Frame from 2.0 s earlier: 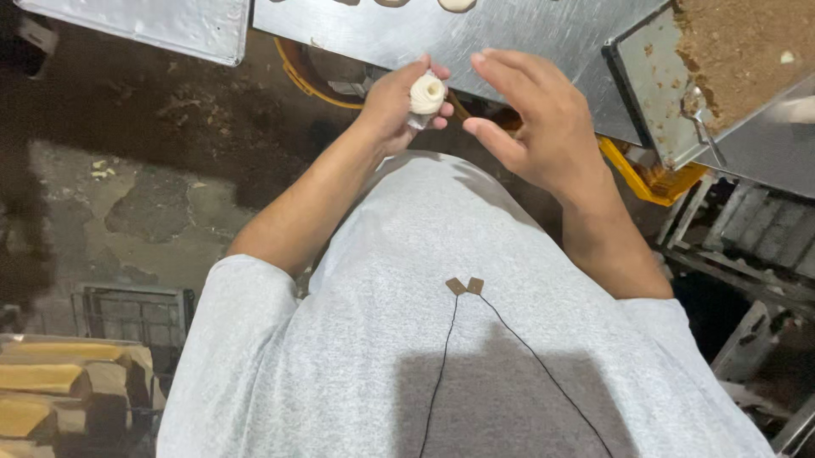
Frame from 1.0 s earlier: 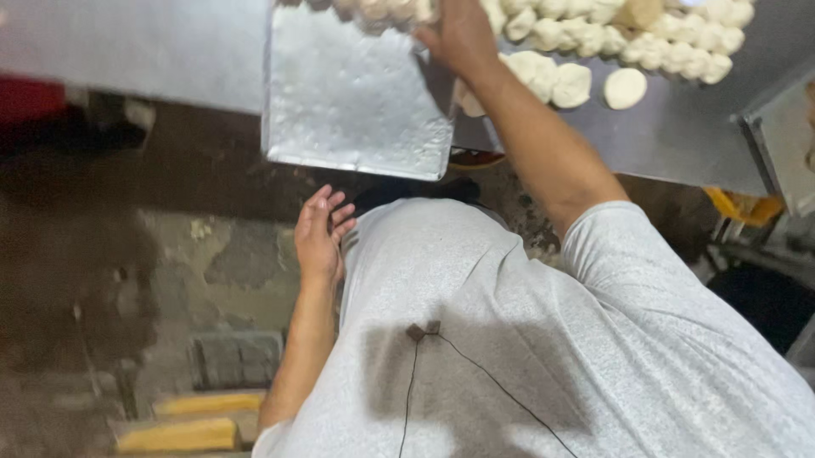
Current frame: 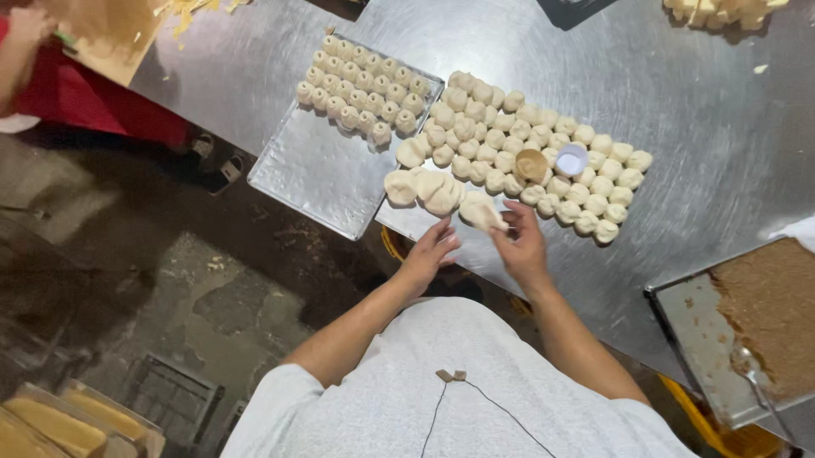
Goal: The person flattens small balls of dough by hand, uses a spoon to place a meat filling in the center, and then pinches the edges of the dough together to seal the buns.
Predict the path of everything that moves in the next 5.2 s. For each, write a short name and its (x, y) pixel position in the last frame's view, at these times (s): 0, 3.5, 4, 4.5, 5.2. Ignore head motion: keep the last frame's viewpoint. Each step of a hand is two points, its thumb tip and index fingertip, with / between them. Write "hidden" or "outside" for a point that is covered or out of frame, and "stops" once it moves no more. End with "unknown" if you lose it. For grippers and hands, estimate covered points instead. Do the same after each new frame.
dough wrapper for a meat bun: (483, 212) (503, 238) (521, 243) (578, 257) (674, 322)
metal spoon: (755, 379) hidden hidden (693, 303) (732, 356)
left hand: (447, 238)/(448, 222) (495, 239)/(499, 230) (511, 237)/(515, 236) (567, 246)/(567, 242) (671, 320)/(665, 309)

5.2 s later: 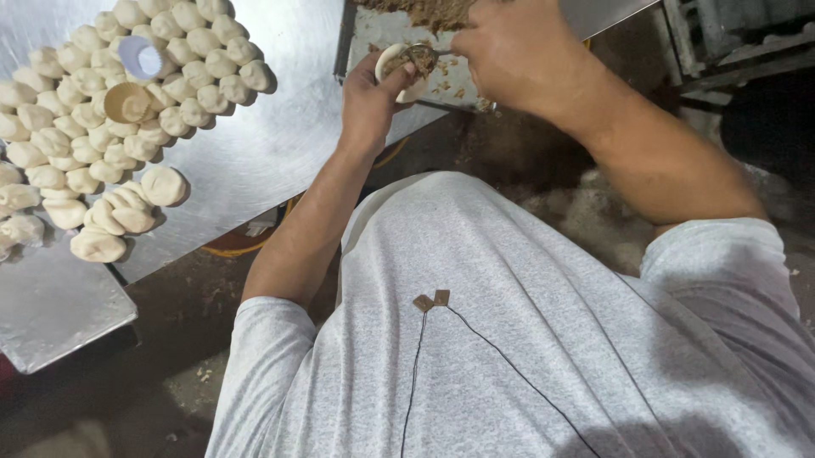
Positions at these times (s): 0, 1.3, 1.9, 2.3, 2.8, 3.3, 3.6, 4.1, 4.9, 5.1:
dough wrapper for a meat bun: (400, 70) (358, 161) (278, 224) (274, 213) (260, 215) (241, 214) (255, 224) (260, 221) (238, 256) (237, 255)
metal spoon: (433, 55) (457, 78) stops
left hand: (407, 64)/(404, 54) (366, 165)/(352, 128) (281, 225)/(245, 211) (283, 209)/(221, 185) (268, 212)/(205, 211) (254, 218)/(191, 211) (255, 217)/(189, 210) (261, 220)/(204, 209) (205, 272)/(208, 251) (208, 269)/(224, 250)
right hand: (480, 54)/(471, 51) (390, 161)/(387, 145) (310, 212)/(284, 205) (295, 209)/(270, 203) (286, 203)/(251, 204) (266, 211)/(241, 210) (266, 216)/(246, 212) (279, 214)/(257, 207) (247, 246)/(243, 239) (255, 253)/(234, 238)

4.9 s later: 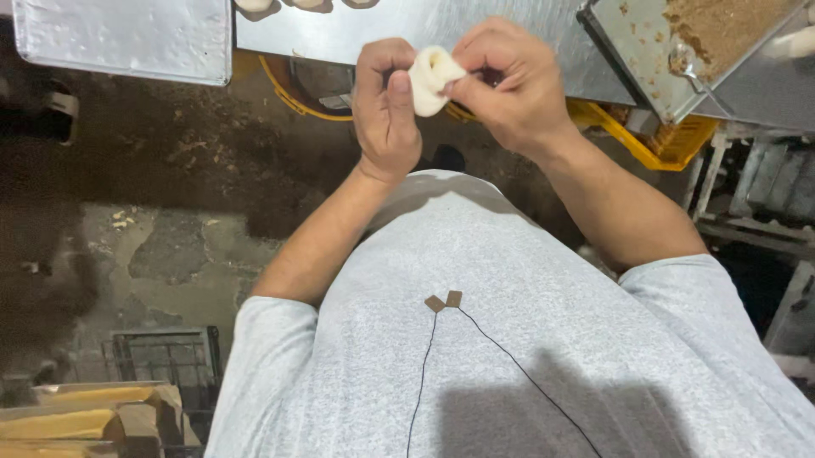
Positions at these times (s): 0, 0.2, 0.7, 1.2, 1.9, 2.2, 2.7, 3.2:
dough wrapper for a meat bun: (432, 79) (429, 78) (438, 65) (418, 73) (395, 102) (391, 101) (386, 106) (408, 117)
left hand: (402, 64)/(410, 49) (397, 66)/(407, 65) (417, 57)/(418, 48) (422, 83)/(395, 60) (388, 94)/(376, 67) (393, 113)/(371, 69) (395, 125)/(372, 75) (419, 141)/(398, 78)
right hand: (442, 78)/(448, 68) (449, 89)/(447, 58) (453, 74)/(451, 53) (444, 80)/(444, 63) (422, 97)/(416, 71) (420, 103)/(418, 89) (420, 112)/(417, 98) (445, 120)/(440, 105)

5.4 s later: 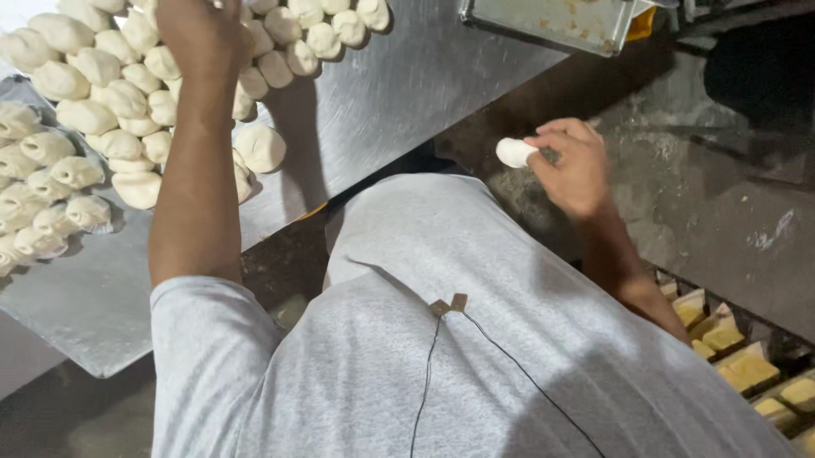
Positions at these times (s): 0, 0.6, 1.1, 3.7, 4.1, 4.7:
dough wrapper for a meat bun: (516, 153) (363, 112) (340, 103) (184, 143) stops
white paper liner: hidden (337, 94) (360, 102) (249, 119) stops
flattened dough piece: (136, 188) (136, 188) (136, 188) (136, 188) (163, 188) (209, 188)
left hand: (252, 14)/(242, 12) (343, 140)/(328, 124) (305, 175)/(304, 165) (237, 146)/(202, 127) (252, 213)/(227, 199) (255, 184)/(239, 164)
right hand: (531, 152)/(531, 137) (387, 94)/(381, 83) (360, 77)/(354, 65) (267, 108)/(251, 74) unknown

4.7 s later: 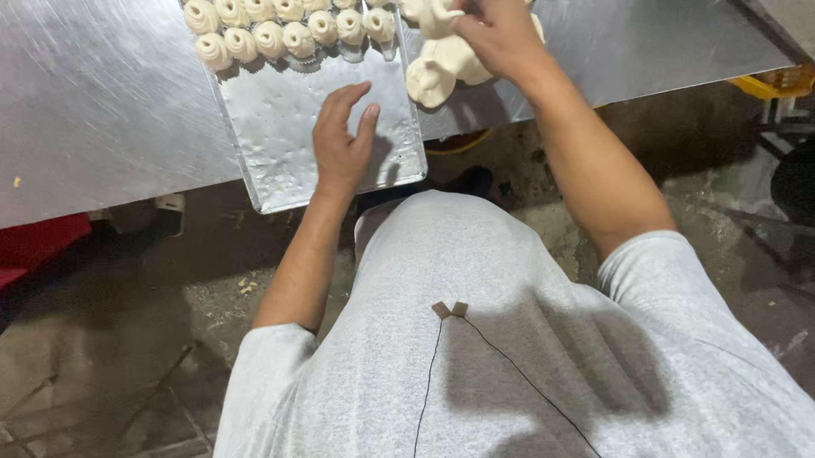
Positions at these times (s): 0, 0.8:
flattened dough piece: (439, 17) (542, 140)
left hand: (377, 106)/(368, 83) (539, 128)/(533, 115)
right hand: (454, 22)/(453, 13) (564, 132)/(557, 127)

